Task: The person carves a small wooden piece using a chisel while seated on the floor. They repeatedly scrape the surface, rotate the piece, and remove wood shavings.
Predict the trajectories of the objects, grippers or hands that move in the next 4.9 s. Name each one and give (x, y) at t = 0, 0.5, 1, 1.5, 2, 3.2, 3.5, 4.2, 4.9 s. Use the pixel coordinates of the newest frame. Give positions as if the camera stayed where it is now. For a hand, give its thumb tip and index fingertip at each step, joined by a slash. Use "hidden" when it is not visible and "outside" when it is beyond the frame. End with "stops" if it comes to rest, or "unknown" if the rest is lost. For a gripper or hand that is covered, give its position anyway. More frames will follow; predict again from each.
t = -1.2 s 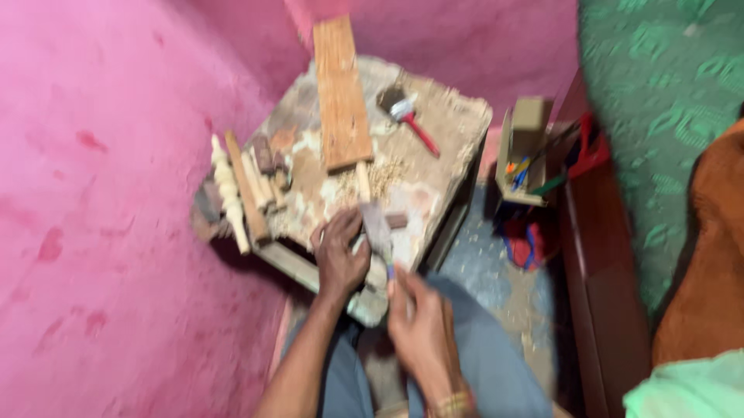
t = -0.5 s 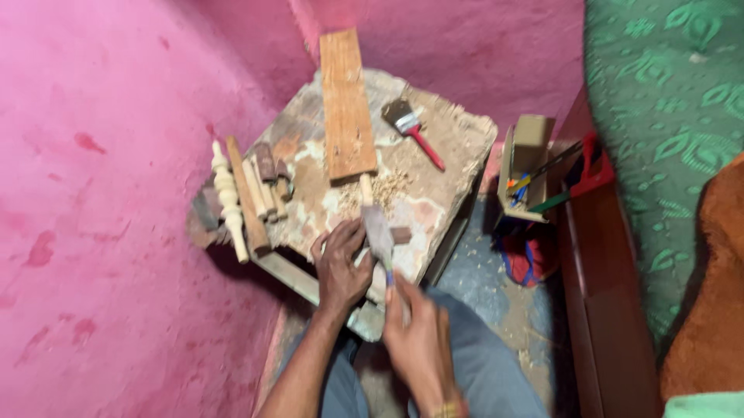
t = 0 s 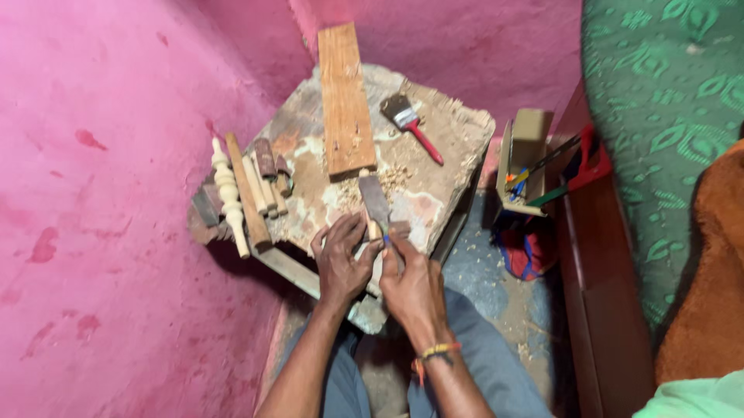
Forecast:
wooden-handled chisel: (384, 230) (382, 233) (396, 257) (397, 245) (390, 252) (323, 246) (238, 279) (278, 253) (376, 250)
light wooden dowel: (371, 216) (369, 217) (371, 209) (374, 193) (369, 199) (213, 228) (143, 324) (207, 284) (344, 218)
left hand: (380, 244)/(362, 222) (378, 245)/(363, 221) (381, 243)/(365, 213) (377, 243)/(368, 215) (379, 241)/(367, 214) (131, 259)/(173, 247) (12, 291)/(89, 279) (212, 308)/(241, 285) (337, 221)/(334, 209)
right hand: (392, 259)/(395, 238) (387, 247)/(390, 230) (404, 288)/(408, 269) (403, 281)/(408, 262) (393, 258)/(398, 240) (312, 301)/(329, 309) (224, 346)/(256, 348) (245, 316)/(273, 289) (359, 288)/(369, 269)

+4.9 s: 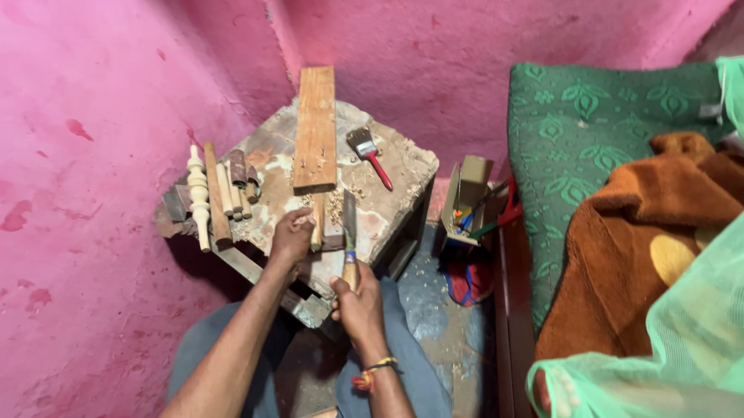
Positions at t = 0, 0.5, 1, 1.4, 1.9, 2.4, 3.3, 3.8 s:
left hand: (313, 222)/(310, 211) (316, 223)/(313, 212) (334, 236)/(318, 210) (331, 237)/(326, 215) (335, 256)/(332, 226) (334, 253)/(326, 228) (329, 250)/(314, 227) (323, 255)/(313, 227)
right hand: (332, 280)/(342, 264) (338, 285)/(356, 257) (341, 277)/(357, 248) (340, 278)/(357, 248) (339, 282)/(355, 251) (337, 279)/(349, 251) stops

